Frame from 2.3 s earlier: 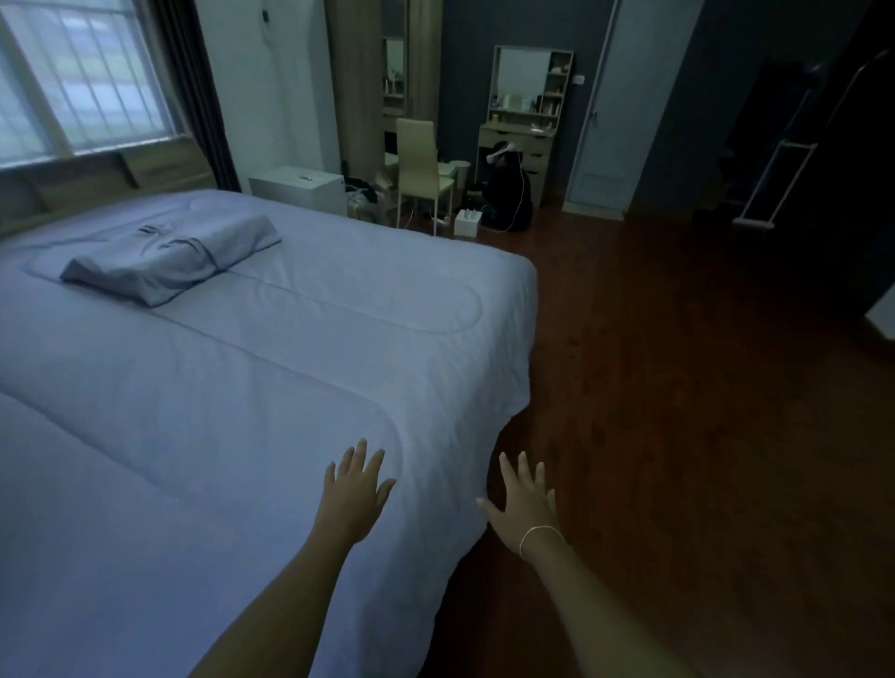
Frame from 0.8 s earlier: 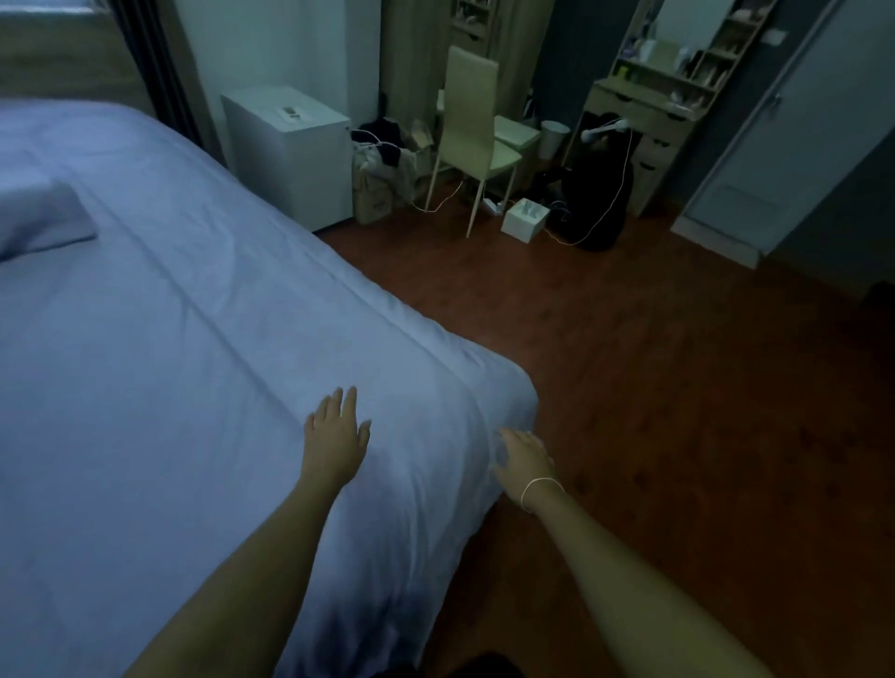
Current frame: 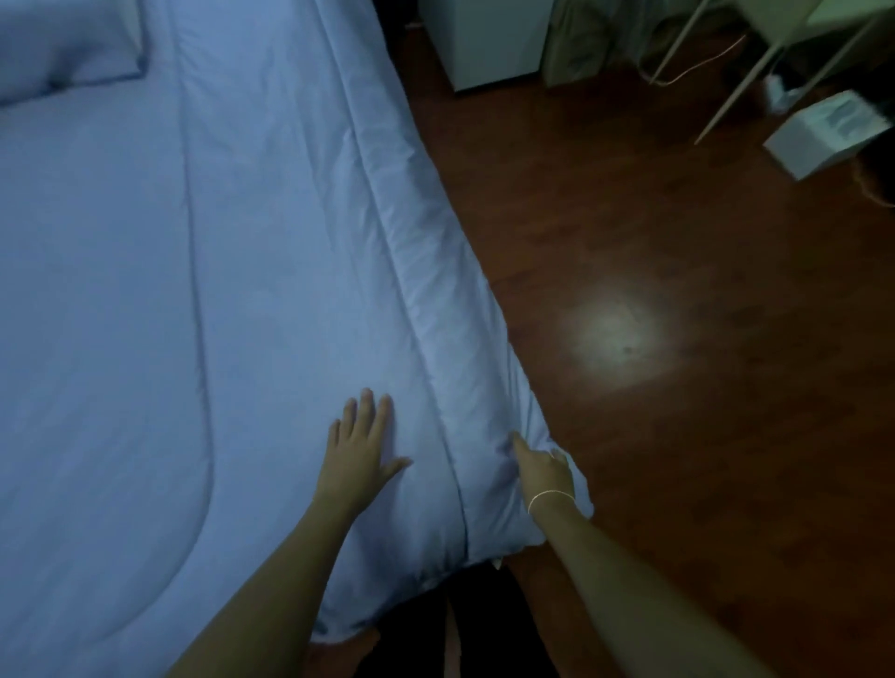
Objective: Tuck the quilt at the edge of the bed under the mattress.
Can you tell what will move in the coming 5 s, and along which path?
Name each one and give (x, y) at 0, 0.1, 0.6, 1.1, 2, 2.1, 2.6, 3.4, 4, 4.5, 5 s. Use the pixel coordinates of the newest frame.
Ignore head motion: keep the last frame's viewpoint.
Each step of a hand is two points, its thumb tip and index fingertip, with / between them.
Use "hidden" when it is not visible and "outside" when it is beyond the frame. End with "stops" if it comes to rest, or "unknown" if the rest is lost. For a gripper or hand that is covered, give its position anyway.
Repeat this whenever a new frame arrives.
lavender quilt: (224, 280) (232, 292) (278, 369) (260, 405) (105, 263) stops
left hand: (412, 461)/(384, 404) (426, 454)/(393, 409) (420, 453)/(396, 414) (394, 483)/(366, 442) (364, 421)/(338, 404) (374, 390)/(346, 383) (506, 297)/(460, 308) outside outside outside outside
right hand: (515, 456)/(517, 437) (521, 442)/(523, 435) (465, 431)/(476, 397) (469, 424)/(481, 391) (502, 395)/(521, 362) (509, 369)/(524, 334) (620, 258)/(619, 220) outside outside outside outside

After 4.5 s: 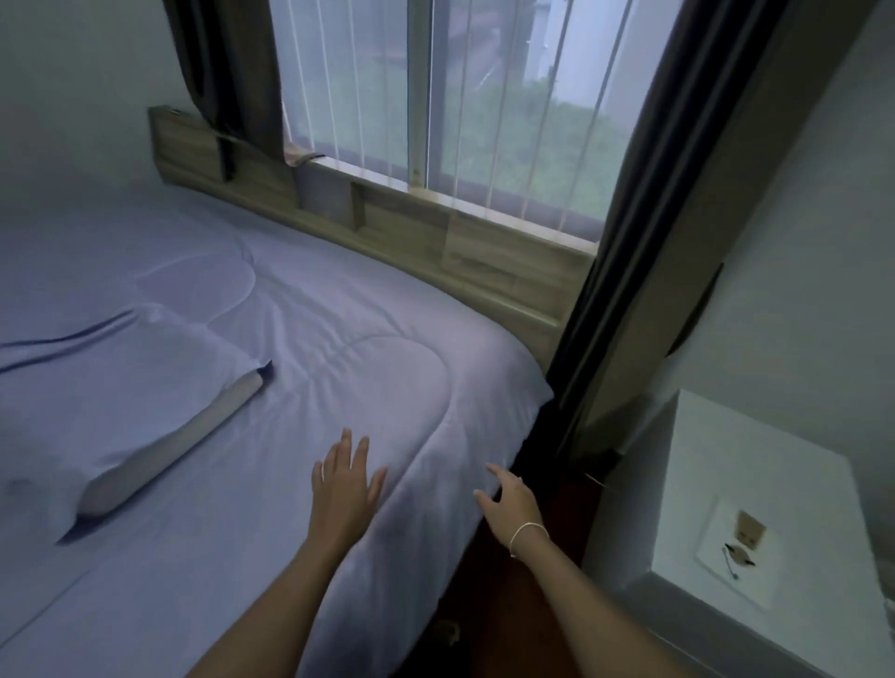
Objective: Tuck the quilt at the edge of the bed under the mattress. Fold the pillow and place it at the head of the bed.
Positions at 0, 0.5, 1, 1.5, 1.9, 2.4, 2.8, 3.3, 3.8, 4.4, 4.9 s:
lavender quilt: (238, 475) (238, 475) (327, 407) (335, 408) (327, 414) (322, 419) (289, 451) outside stops
left hand: (384, 467)/(365, 451) (463, 362)/(443, 374) (462, 359)/(450, 355) (485, 368)/(471, 348) (488, 358)/(473, 344) (475, 368)/(458, 349) (469, 387)/(452, 372) (276, 415)/(241, 398) (149, 470)/(116, 441) (170, 550)/(131, 521) (115, 558)/(99, 546)
right hand: (474, 495)/(488, 470) (509, 377)/(513, 373) (511, 364)/(510, 358) (508, 346)/(510, 340) (529, 376)/(528, 385) (527, 365)/(534, 365) (520, 398)/(523, 404) (324, 380)/(321, 346) (242, 396)/(221, 374) (318, 421)/(289, 398) (354, 369)/(338, 366)

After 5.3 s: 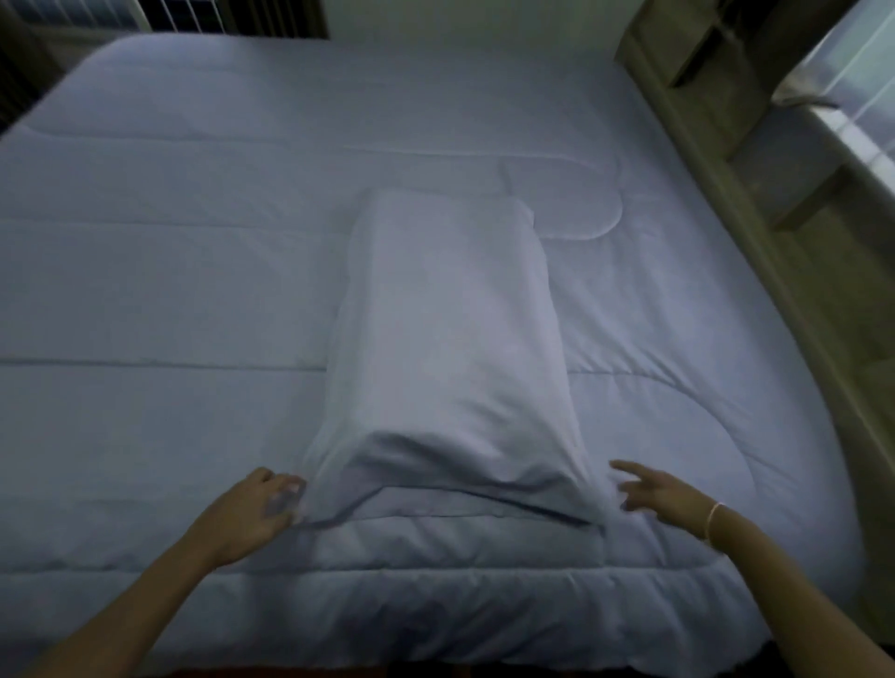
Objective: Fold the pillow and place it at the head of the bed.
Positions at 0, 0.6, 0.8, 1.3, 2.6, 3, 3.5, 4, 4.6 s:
pillow in lavender pillowcase: (450, 343) (450, 343) (450, 343) (450, 343) (450, 343) (450, 343) (450, 357) (463, 368) (796, 368)
left hand: (296, 511)/(304, 484) (346, 527)/(324, 531) (340, 555)/(313, 558) (445, 424)/(423, 403) (368, 266)/(347, 252) (368, 334)/(327, 324) (386, 341)/(352, 341) (406, 346)/(373, 337) (727, 355)/(674, 350)
right hand: (624, 510)/(607, 471) (580, 512)/(581, 478) (588, 540)/(586, 504) (477, 417)/(484, 387) (507, 243)/(517, 230) (512, 345)/(542, 316) (512, 353)/(546, 360) (537, 357)/(550, 365) outside

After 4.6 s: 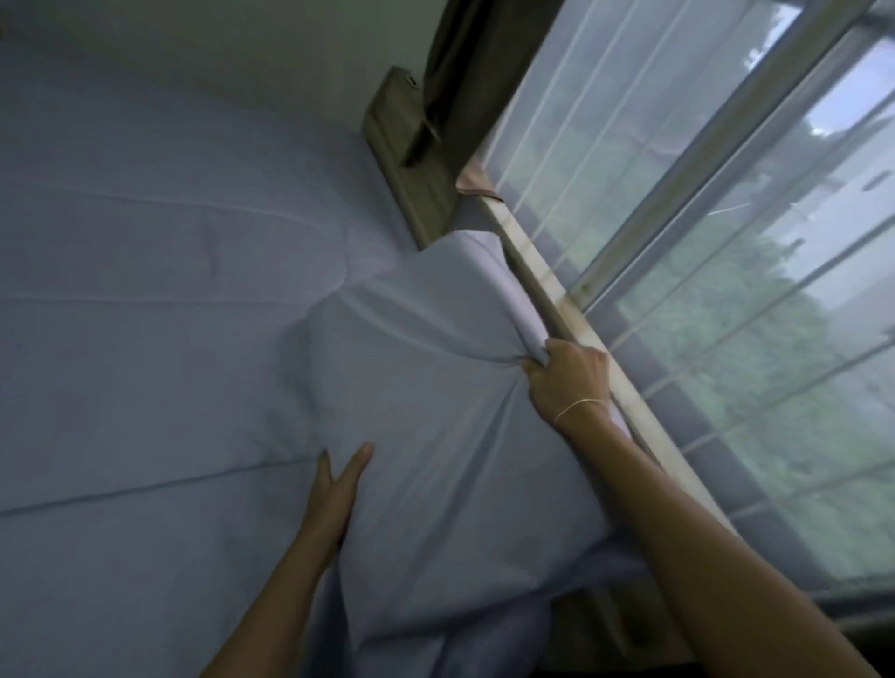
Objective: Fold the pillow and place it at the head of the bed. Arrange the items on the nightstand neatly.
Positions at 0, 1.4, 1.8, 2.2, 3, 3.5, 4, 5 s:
pillow in lavender pillowcase: (447, 440) (523, 427) (522, 439) (501, 450) stops
left hand: (371, 443)/(342, 434) (531, 649)/(528, 647) (570, 515)/(553, 484) (657, 390)/(654, 369) (553, 303)/(537, 278) (474, 428)/(476, 397) (489, 568)/(496, 516) outside
right hand: (527, 358)/(542, 363) (768, 584)/(737, 541) (680, 490)/(695, 462) (665, 422)/(656, 397) (663, 480)/(697, 454) (566, 634)/(559, 580) outside/(571, 637) outside

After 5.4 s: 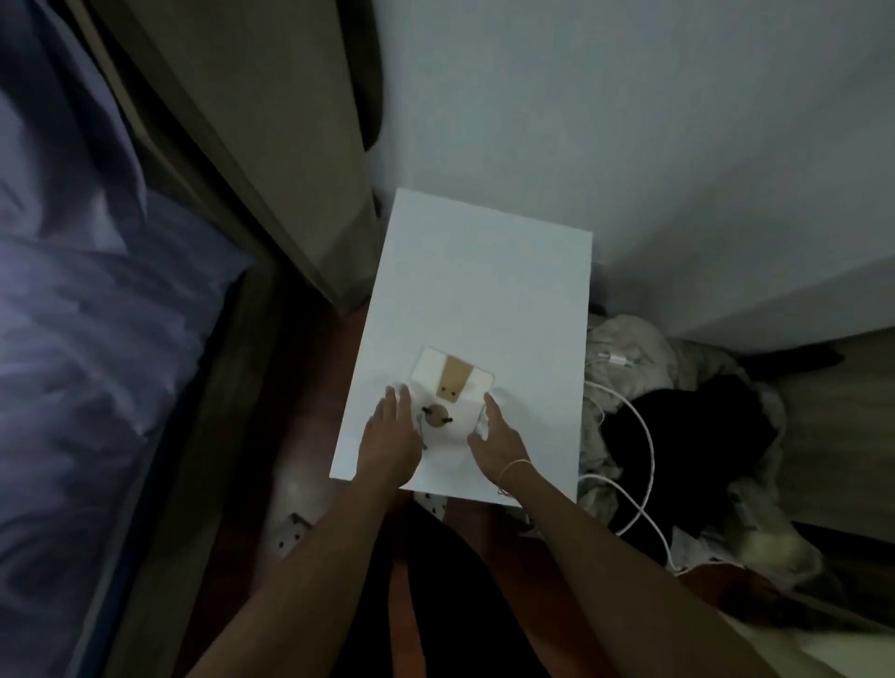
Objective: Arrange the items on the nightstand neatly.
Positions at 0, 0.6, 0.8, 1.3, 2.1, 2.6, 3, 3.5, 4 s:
small white picture frame with stand: (445, 403) (442, 410) (441, 407) (441, 404) (463, 361) (465, 321) (465, 318) (471, 301) (486, 225)
left hand: (413, 429)/(398, 385) (413, 410)/(402, 388) (410, 405)/(401, 384) (409, 393)/(405, 375) (436, 340)/(435, 346) (437, 314)/(445, 318) (446, 340)/(439, 308) (456, 331)/(437, 281) (465, 248)/(455, 210)
right hand: (471, 435)/(489, 395) (462, 435)/(479, 395) (457, 420)/(479, 380) (455, 388)/(465, 353) (502, 378)/(489, 356) (502, 327)/(497, 317) (502, 330)/(500, 317) (496, 331)/(516, 292) (508, 256)/(520, 222)

